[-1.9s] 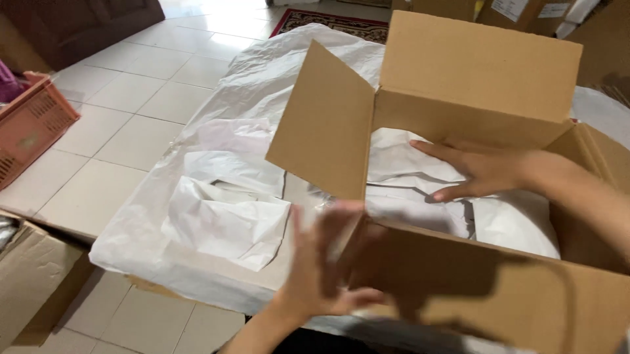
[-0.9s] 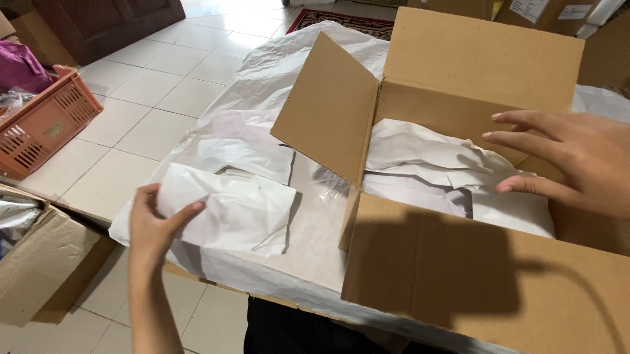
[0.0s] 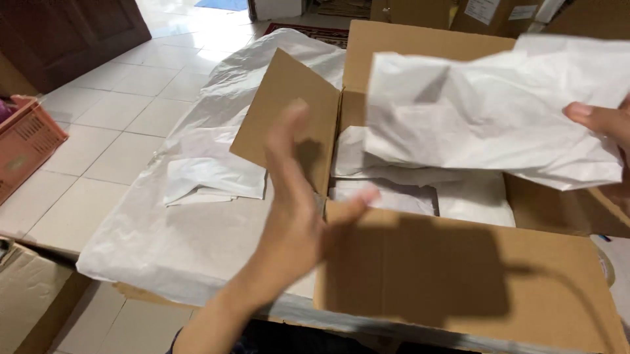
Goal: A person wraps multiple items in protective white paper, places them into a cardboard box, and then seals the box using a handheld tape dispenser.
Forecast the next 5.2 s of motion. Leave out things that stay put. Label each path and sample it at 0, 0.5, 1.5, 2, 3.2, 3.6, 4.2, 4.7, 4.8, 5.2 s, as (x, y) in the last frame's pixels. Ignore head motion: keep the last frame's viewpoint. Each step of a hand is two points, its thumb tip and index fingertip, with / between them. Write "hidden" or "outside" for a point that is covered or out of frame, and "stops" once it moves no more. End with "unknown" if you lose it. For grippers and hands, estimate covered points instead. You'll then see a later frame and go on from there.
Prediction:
white paper-wrapped packet: (492, 116) (421, 184) (398, 187) (395, 192) (400, 194) stops
white paper-wrapped packet: (215, 179) (215, 179) (215, 179) (215, 179) (305, 278) (398, 287) (563, 159) (510, 181) (497, 187) (496, 191)
left hand: (378, 198)/(306, 112) (398, 253)/(373, 218) (398, 248)/(376, 211) (249, 195)/(232, 165) (284, 314)/(278, 326) (392, 349)/(408, 349) (372, 270)/(376, 193) (374, 269)/(372, 212) stops
right hand: (564, 114)/(582, 117) (462, 187)/(450, 183) (431, 219)/(380, 177) (431, 215)/(381, 175) (373, 154)/(329, 174) (365, 256)/(326, 199) (558, 125)/(540, 86) (499, 159)/(497, 138) (489, 168)/(490, 149) (500, 218)/(484, 142)

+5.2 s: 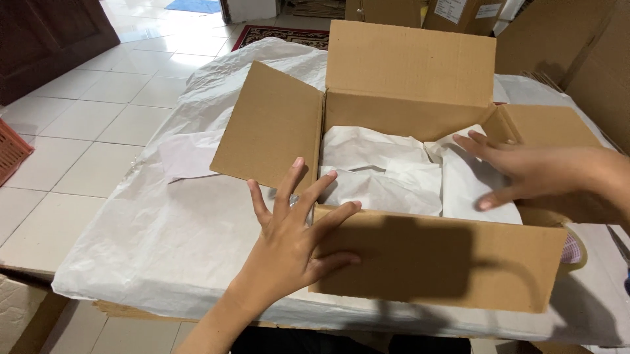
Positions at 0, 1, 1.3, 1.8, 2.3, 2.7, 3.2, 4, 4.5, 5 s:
pinkish-white paper-wrapped packet: (192, 157) (198, 159) (179, 158) (180, 118) (422, 99) (407, 128) (387, 144) (372, 141) (366, 145) (372, 139)
left hand: (361, 261)/(359, 208) (186, 149)/(158, 158) (165, 152)/(124, 157) (110, 164)/(41, 161) (324, 136)/(284, 87) (198, 192)/(198, 185) (226, 201)/(225, 191) (239, 206)/(237, 196) (243, 206)/(243, 199) (245, 206)/(243, 198)
right hand: (480, 207)/(461, 136) (491, 221)/(469, 146) (489, 219)/(468, 145) (476, 170)/(457, 83) (480, 103)/(485, 72) (443, 119)/(446, 103) (415, 134)/(413, 124) (384, 189)/(365, 131) (390, 173)/(366, 138) (373, 199)/(345, 166)

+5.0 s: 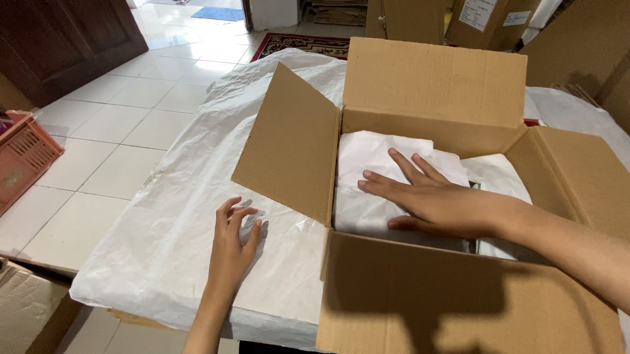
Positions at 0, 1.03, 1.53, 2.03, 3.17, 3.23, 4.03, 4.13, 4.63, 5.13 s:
pinkish-white paper-wrapped packet: (392, 163) (475, 193) (475, 193) (475, 193) (475, 193) (475, 193) (475, 193) (475, 193) hidden hidden
brown cardboard box: (443, 211) (445, 211) (445, 210) (445, 208) (441, 200) (441, 201) (448, 200) stops
left hand: (258, 222)/(257, 214) (301, 210)/(275, 156) (370, 212)/(390, 186) (358, 203)/(388, 190) (352, 220)/(344, 212) (352, 208)/(344, 202) (366, 219)/(380, 214) stops
right hand: (390, 223)/(362, 186) outside/(559, 316) unknown

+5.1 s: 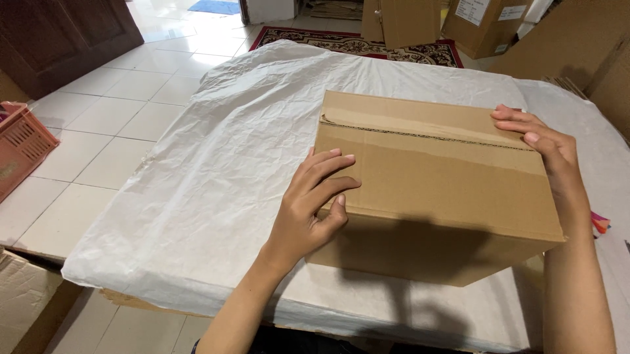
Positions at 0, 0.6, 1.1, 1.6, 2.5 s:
brown cardboard box: (431, 185) (432, 184) (429, 186) (432, 198) (435, 201)
left hand: (338, 193)/(357, 186) (341, 192)/(356, 185) (377, 162)/(384, 152) (386, 175)/(402, 156) (386, 178)/(403, 159)
right hand: (524, 135)/(498, 126) (554, 126)/(500, 130) (486, 165)/(491, 140) (527, 221)/(506, 183) (582, 223)/(547, 192)

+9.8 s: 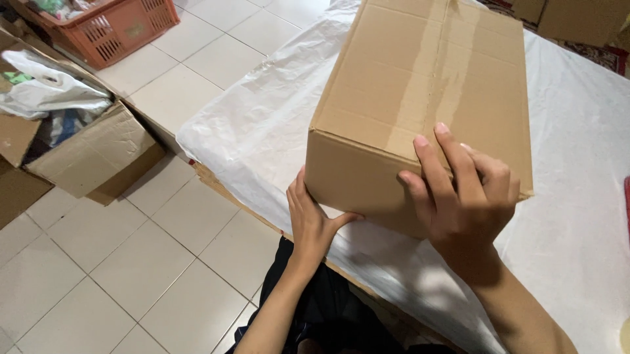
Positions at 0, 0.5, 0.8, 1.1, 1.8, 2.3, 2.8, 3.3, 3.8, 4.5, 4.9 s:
brown cardboard box: (418, 113) (418, 115) (420, 123) (427, 137) (432, 130) (439, 127) (440, 135) (440, 134) (428, 133) (429, 134) (444, 129)
left hand: (362, 214)/(301, 166) (350, 214)/(299, 165) (341, 215)/(321, 140) (343, 24)/(352, 7) (280, 95)/(311, 79) (303, 82)/(337, 77) (306, 124)/(348, 83) (318, 105)/(350, 105) (315, 106)/(349, 103) (318, 104)/(352, 102) (320, 102)/(361, 97)
right hand: (407, 167)/(420, 143) (409, 171)/(422, 143) (451, 204)/(437, 188) (492, 243)/(475, 207) (573, 118)/(561, 110) (608, 105)/(543, 91) (614, 115)/(526, 93) (597, 85)/(526, 93) (497, 126)/(476, 96) (548, 132)/(526, 101) unknown

